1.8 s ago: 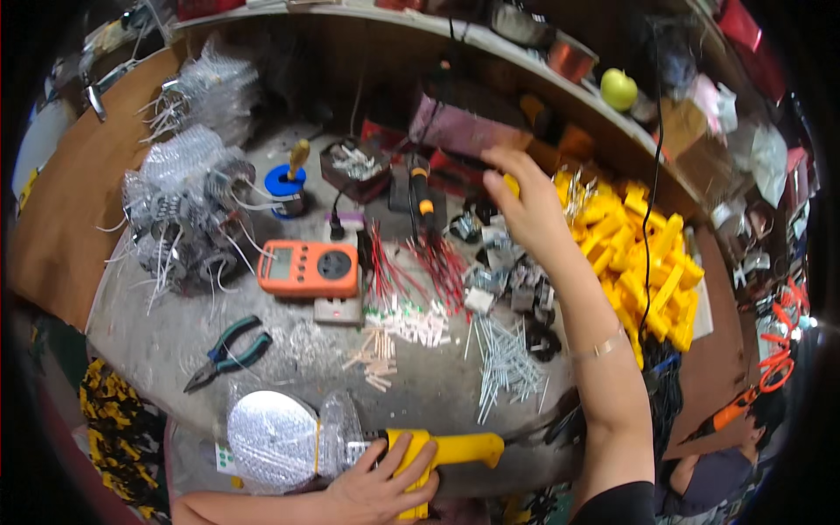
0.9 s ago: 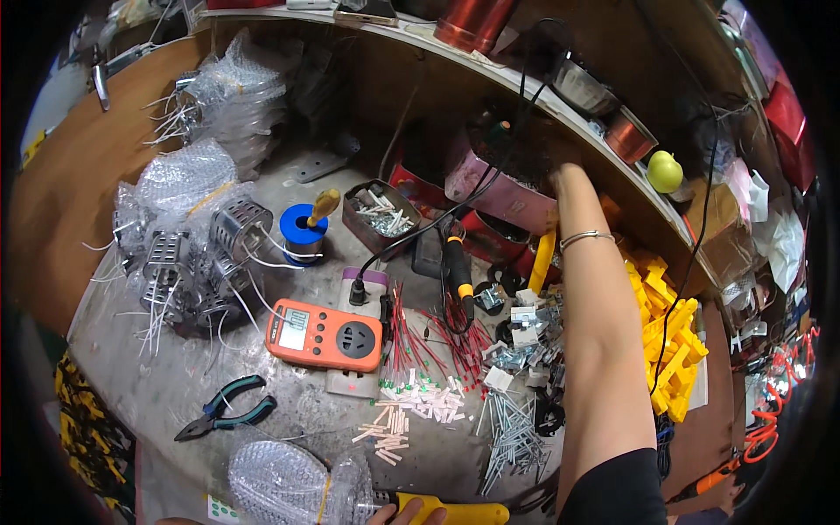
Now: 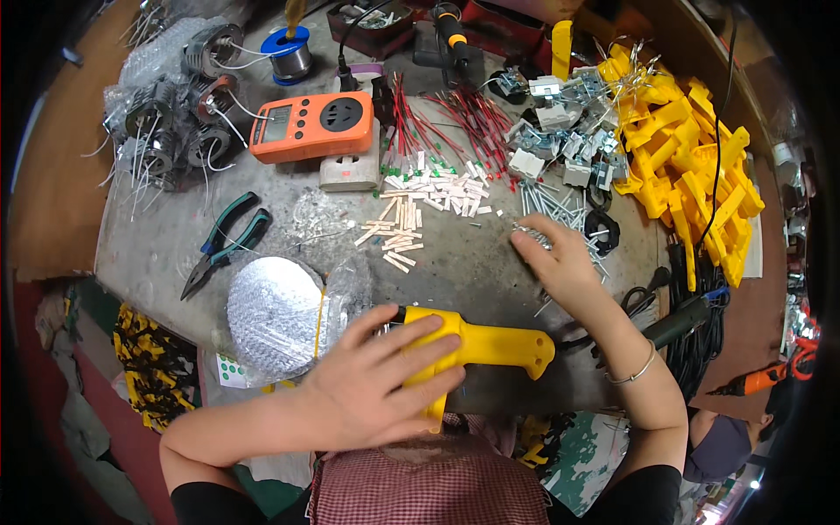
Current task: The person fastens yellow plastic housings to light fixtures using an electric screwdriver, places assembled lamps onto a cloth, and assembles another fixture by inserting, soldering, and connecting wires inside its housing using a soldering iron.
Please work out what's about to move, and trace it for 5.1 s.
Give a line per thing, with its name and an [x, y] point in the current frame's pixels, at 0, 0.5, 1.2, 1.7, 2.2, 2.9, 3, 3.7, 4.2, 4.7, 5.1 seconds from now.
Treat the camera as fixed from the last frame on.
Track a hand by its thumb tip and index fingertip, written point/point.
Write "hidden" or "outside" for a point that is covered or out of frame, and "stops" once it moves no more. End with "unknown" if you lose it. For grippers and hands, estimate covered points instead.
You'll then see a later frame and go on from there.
yellow-handled fixture with bubble-wrapped round head and cord: [409, 335] [396, 333] [398, 340] [396, 341] [391, 334] [389, 332] [390, 329] [403, 328] [397, 329] [400, 329] [393, 329]
handful of short silver screws: [534, 239] [506, 265] [513, 260] stops
left hand: [436, 421]/[458, 374] [472, 224]/[478, 214] [414, 315]/[424, 302] [417, 312]/[427, 301] [465, 264]/[471, 256] [395, 445]/[393, 435] [395, 439]/[391, 430] [394, 438]/[395, 427] stops
right hand: [510, 236]/[512, 227] [503, 250]/[506, 237] [545, 325]/[541, 315] [545, 346]/[545, 335] [545, 362]/[541, 341] [534, 380]/[546, 369] [531, 389]/[538, 374] [461, 432]/[460, 418] [557, 343]/[534, 327] [566, 344]/[545, 323] [561, 274]/[559, 254]

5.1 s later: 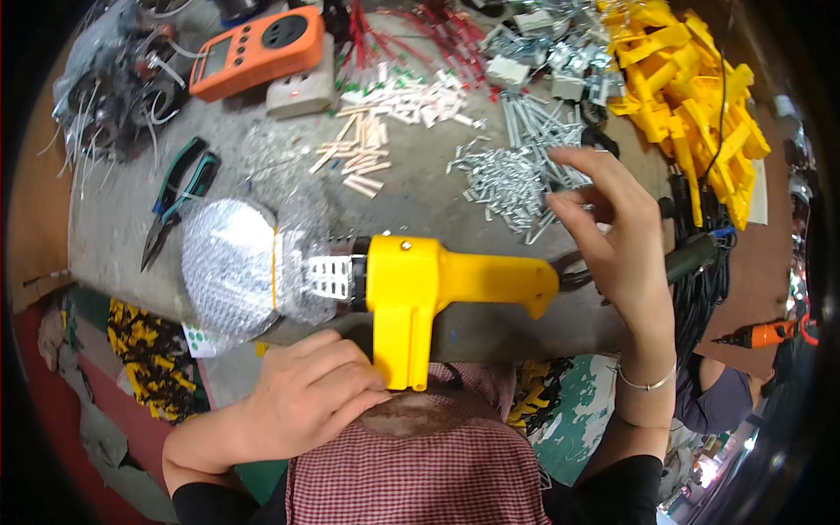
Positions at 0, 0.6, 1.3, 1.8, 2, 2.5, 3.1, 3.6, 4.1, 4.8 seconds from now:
yellow-handled fixture with bubble-wrapped round head and cord: [371, 273] [371, 274] [406, 282] [398, 292] [409, 289] [411, 273] [367, 267] [379, 286] [372, 276] [377, 275]
dark green electric screwdriver: [690, 257] [690, 257] [690, 257] [690, 257] [690, 257] [679, 267] [723, 295] [677, 309] [679, 334] [660, 356]
long silver screw: hidden [567, 130] [501, 308] [483, 315] hidden hidden hidden hidden hidden hidden
left hand: [382, 402]/[376, 385] [363, 367]/[368, 354] [417, 243]/[443, 234] [463, 299]/[512, 266] [463, 295]/[503, 269] [463, 284]/[476, 237] [472, 300]/[494, 253] [481, 300]/[487, 264] [485, 293]/[488, 267] [479, 304]/[485, 266]
right hand: [563, 199]/[559, 174] [567, 153]/[573, 147] [505, 314]/[512, 295] [476, 315]/[493, 305] [458, 297]/[468, 297] [648, 277]/[678, 268] [752, 298]/[731, 229] [709, 336]/[679, 308] [732, 400]/[714, 291] [657, 453]/[673, 361]

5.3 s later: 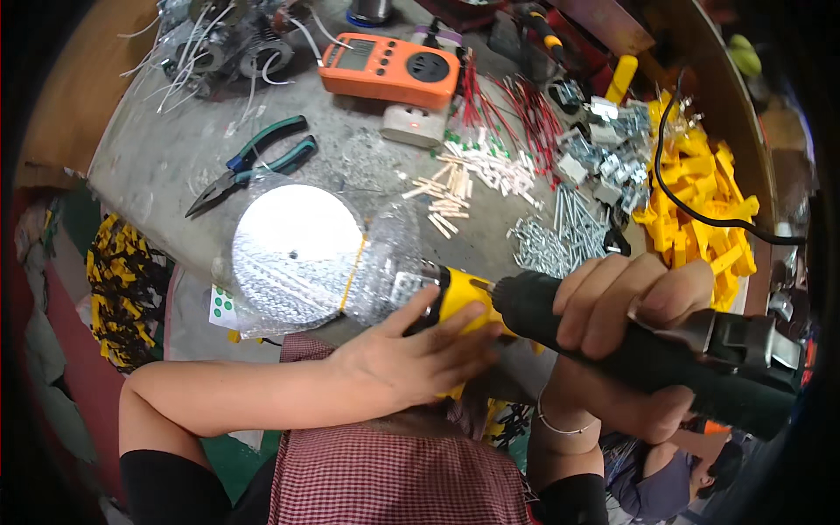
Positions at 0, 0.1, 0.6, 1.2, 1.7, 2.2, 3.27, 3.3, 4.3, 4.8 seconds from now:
yellow-handled fixture with bubble-wrapped round head and cord: [444, 297] [449, 293] [473, 311] [464, 286] [475, 287] [468, 282] [435, 310] [434, 308] [440, 312] [447, 319]
dark green electric screwdriver: [643, 348] [622, 331] [581, 314] [522, 471] [503, 479] [566, 465] [613, 328] [613, 329] [607, 308] [598, 312]
left hand: [442, 373]/[480, 350] [448, 377]/[482, 350] [466, 391]/[490, 361] [465, 353]/[498, 331] [475, 354]/[496, 341] [463, 366]/[493, 332] [414, 349]/[441, 273] [412, 346]/[440, 271] [425, 359]/[435, 286] [432, 360]/[456, 283]
right hand: [683, 448]/[661, 297] [649, 445]/[629, 281] [654, 435]/[615, 284] outside/[565, 486] [508, 509]/[505, 501] [573, 518]/[587, 468] [668, 338]/[658, 308] [665, 335]/[654, 306] [657, 303]/[633, 284] [646, 303]/[625, 286]

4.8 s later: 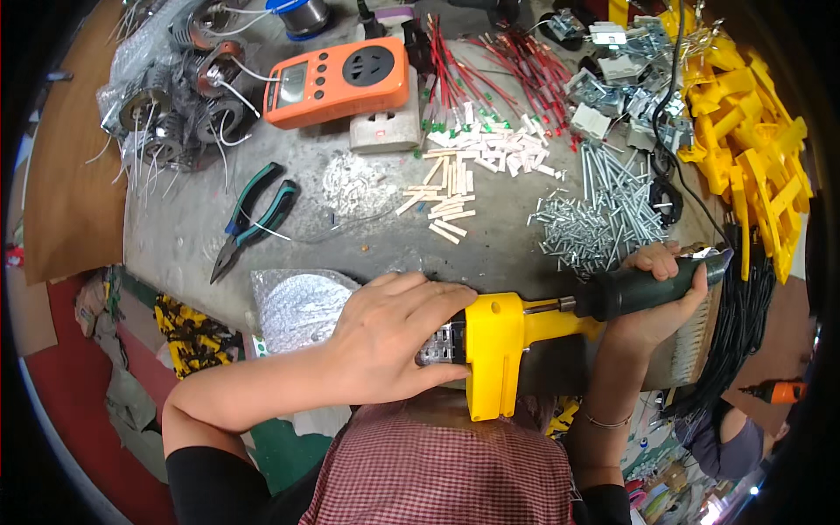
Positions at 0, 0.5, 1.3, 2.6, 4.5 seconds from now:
yellow-handled fixture with bubble-wrapped round head and cord: [470, 331] [464, 333] [459, 340] [477, 277] hidden
dark green electric screwdriver: [650, 285] [656, 300] [656, 321] [645, 264] [664, 259]
left hand: [463, 372]/[472, 292] [459, 371]/[465, 302] [448, 381]/[462, 311] [409, 319]/[416, 254] [406, 261]/[404, 210]
right hand: [704, 265]/[679, 247] [723, 289]/[696, 265] [730, 306]/[704, 279] [680, 247]/[641, 224] [685, 233]/[632, 221]

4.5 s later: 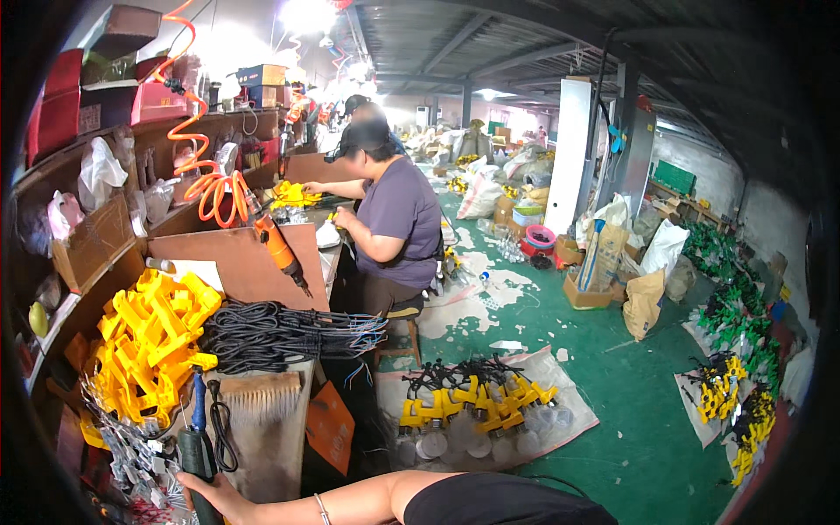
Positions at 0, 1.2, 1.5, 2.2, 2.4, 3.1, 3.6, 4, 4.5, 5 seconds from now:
dark green electric screwdriver: [198, 472] [238, 474] [237, 474] [239, 476] [243, 478] [243, 487] [236, 496] [233, 495] [234, 494] [239, 503]
right hand: [172, 469]/[185, 496] [214, 436]/[204, 453] [209, 437]/[201, 452] [209, 441]/[205, 456] [209, 442]/[205, 454] [211, 443]/[205, 457] [203, 451]/[200, 463] [208, 443]/[194, 466] [220, 448]/[216, 471] [215, 448]/[222, 470]

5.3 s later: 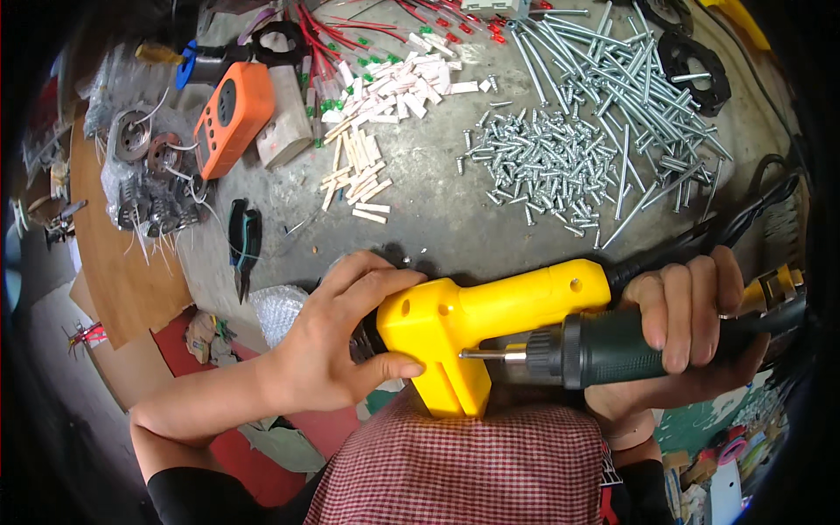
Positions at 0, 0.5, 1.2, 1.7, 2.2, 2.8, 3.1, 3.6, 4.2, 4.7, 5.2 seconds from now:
yellow-handled fixture with bubble-wrapped round head and cord: [386, 328] [420, 310] [414, 324] [414, 326] [427, 309] [440, 308] [495, 338] [330, 359] [316, 263] [315, 249] [279, 264]
dark green electric screwdriver: [650, 345] [671, 320] [666, 337] [647, 347] [684, 322] hidden hidden hidden hidden hidden hidden
left hand: [416, 374]/[413, 277] [405, 371]/[382, 278] [403, 370]/[383, 285] [406, 376]/[383, 283] [415, 360]/[387, 280] [387, 363]/[348, 304] [386, 356]/[377, 344] [291, 370]/[279, 362] [263, 290]/[246, 281] [303, 316]/[244, 275] [290, 360]/[276, 362]
right hand: [764, 332]/[732, 301] [765, 321]/[742, 254] [781, 326]/[751, 294] [763, 348]/[741, 308] [785, 314]/[742, 258] unknown

